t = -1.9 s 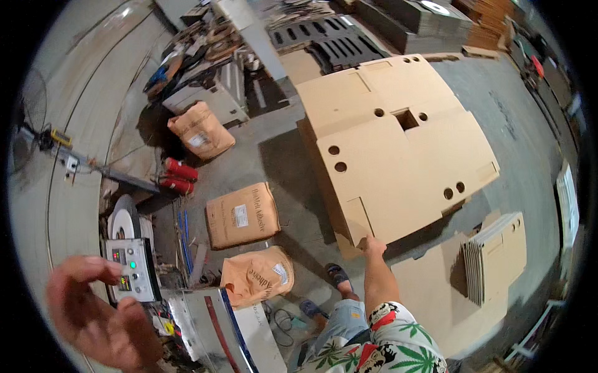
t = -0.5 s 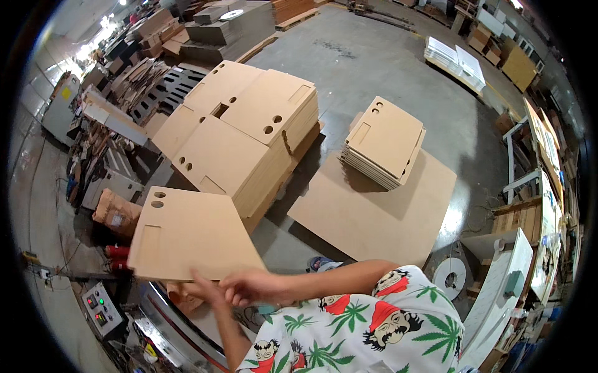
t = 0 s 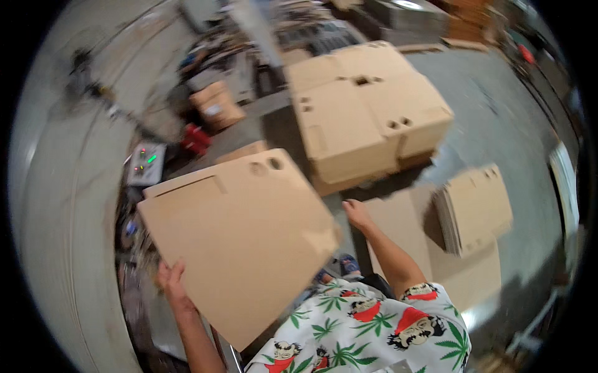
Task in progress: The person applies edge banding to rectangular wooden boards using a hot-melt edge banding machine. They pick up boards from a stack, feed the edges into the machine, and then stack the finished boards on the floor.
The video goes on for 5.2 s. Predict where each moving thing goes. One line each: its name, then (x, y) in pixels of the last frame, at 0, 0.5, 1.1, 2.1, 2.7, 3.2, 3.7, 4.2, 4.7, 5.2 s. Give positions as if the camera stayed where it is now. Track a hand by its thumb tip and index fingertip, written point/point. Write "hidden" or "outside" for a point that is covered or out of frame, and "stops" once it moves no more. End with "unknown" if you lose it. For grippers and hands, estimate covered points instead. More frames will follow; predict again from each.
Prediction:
wooden board with two round holes: (239, 241) (244, 291) (238, 289) (230, 276) (228, 279) (229, 276) (223, 253) (218, 252) stops
left hand: (179, 261)/(175, 248) (207, 332)/(204, 328) (216, 327)/(213, 328) (220, 320)/(210, 326) (220, 323)/(209, 328) (221, 322)/(210, 327) (209, 296)/(198, 301) (195, 297)/(187, 302) (204, 289)/(193, 299) (202, 288)/(190, 292)
right hand: (343, 201)/(346, 200) (304, 223)/(311, 234) (275, 224)/(286, 232) (255, 211)/(269, 210) (255, 219)/(273, 215) (269, 211)/(281, 216) (266, 188)/(265, 194) (255, 187)/(254, 193) (247, 197)/(248, 202) (250, 198)/(251, 203)

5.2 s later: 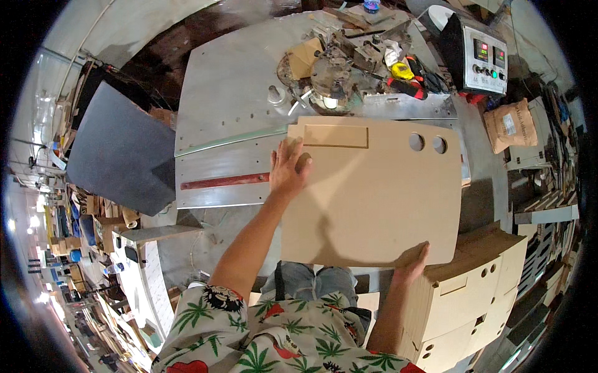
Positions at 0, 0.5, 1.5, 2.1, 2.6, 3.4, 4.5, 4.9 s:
wooden board with two round holes: (370, 192) (350, 187) (300, 186) (283, 181) (271, 176) (251, 176) (237, 182) (245, 186)
left hand: (309, 162)/(301, 140) (280, 135)/(269, 116) (273, 126)/(270, 116) (244, 126)/(239, 114) (216, 127)/(213, 117) (190, 138)/(185, 129) (164, 219)/(167, 219) (161, 219)/(159, 214)
right hand: (428, 247)/(421, 242) (413, 243)/(408, 237) (361, 264)/(358, 255) (361, 248)/(360, 253) (339, 243)/(342, 244) (316, 234)/(320, 236) (282, 221)/(296, 223) (283, 230)/(298, 223)

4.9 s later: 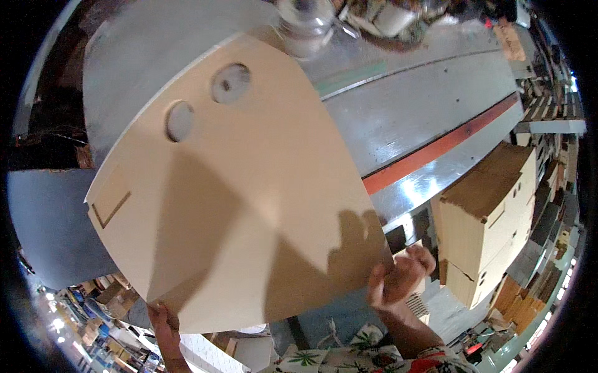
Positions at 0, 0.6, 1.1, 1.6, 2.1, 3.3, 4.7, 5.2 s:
wooden board with two round holes: (238, 196) (238, 187) (225, 170) (196, 172) (176, 182) (204, 204) (217, 160) (203, 146)
left hand: (161, 305)/(154, 295) (159, 304)/(166, 291) (179, 302)/(180, 288) (188, 296)/(203, 283) (120, 253)/(102, 246) (177, 282)/(177, 272) (223, 280)/(235, 272) (218, 277)/(235, 270)
right hand: (375, 273)/(399, 256) (322, 298)/(318, 279) (286, 237)/(297, 193) (266, 194)/(289, 149) (231, 189)/(259, 133) (237, 203)/(247, 160) (327, 239)/(339, 202) (317, 204)/(330, 162)

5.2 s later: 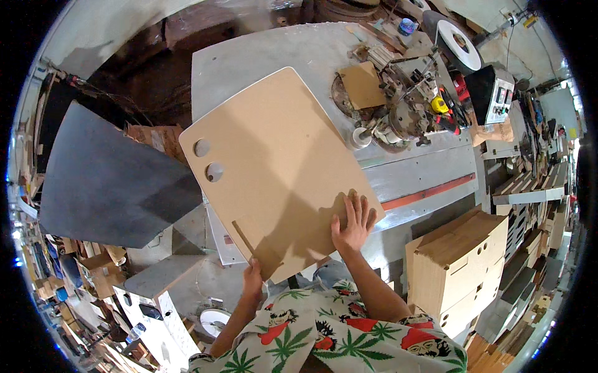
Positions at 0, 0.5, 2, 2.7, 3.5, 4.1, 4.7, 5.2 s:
wooden board with two round holes: (278, 173) (275, 168) (245, 180) (258, 185) (266, 170) (262, 163) (251, 159) (242, 155)
left hand: (254, 258)/(264, 258) (272, 265)/(271, 262) (152, 192)/(154, 195) (185, 231)/(184, 230) (196, 235)/(184, 225) (201, 232)/(190, 226) stops
right hand: (338, 217)/(349, 198) (330, 203)/(340, 180) (305, 177)/(300, 154) (311, 188)/(324, 167) (317, 217)/(343, 204) (325, 204)/(359, 203) (326, 182)/(356, 175) (317, 171)/(347, 164)

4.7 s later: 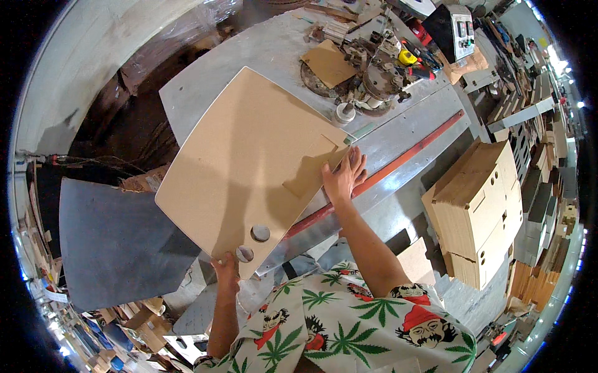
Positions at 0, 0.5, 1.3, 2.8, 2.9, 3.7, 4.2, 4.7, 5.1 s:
wooden board with two round holes: (249, 170) (239, 169) (214, 178) (390, 261) (387, 255) (419, 170) (448, 176) (450, 180) (440, 173)
left hand: (228, 253)/(218, 253) (225, 251)/(216, 251) (171, 262)/(180, 257) (246, 331)/(230, 317) (229, 326)/(215, 307) (387, 181)/(377, 141) (463, 143)/(489, 110) (469, 155)/(493, 121) (441, 186)/(420, 160)
right hand: (326, 166)/(351, 150) (314, 158)/(339, 142) (302, 178)/(313, 162) (467, 274)/(461, 247) (470, 260)/(471, 216) (460, 106)/(434, 99) (467, 106)/(444, 108) (464, 111)/(437, 119) (460, 75)/(448, 68)

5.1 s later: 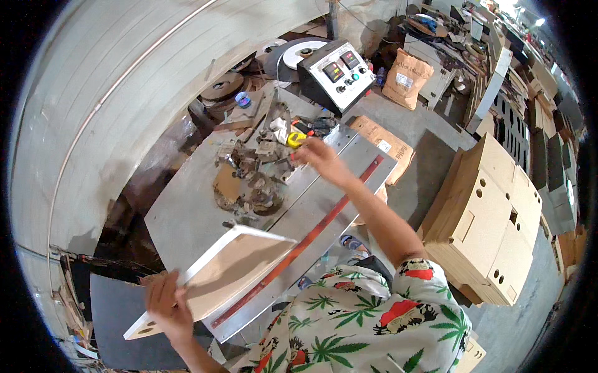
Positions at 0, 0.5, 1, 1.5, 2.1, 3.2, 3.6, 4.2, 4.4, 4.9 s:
wooden board with two round holes: (220, 275) (221, 280) (221, 283) (221, 282) (220, 282) (219, 283) (219, 282) (220, 282) (216, 288) (213, 278)
left hand: (181, 286)/(173, 274) (148, 315)/(134, 305) (144, 314)/(130, 307) unknown
right hand: (300, 150)/(297, 145) (342, 105)/(340, 82) (343, 103)/(339, 78) (341, 102)/(339, 78) (339, 101)/(338, 78) (342, 106)/(339, 80) (343, 107)/(337, 80) (343, 106)/(337, 79) (340, 107)/(336, 86) (303, 145)/(293, 135)

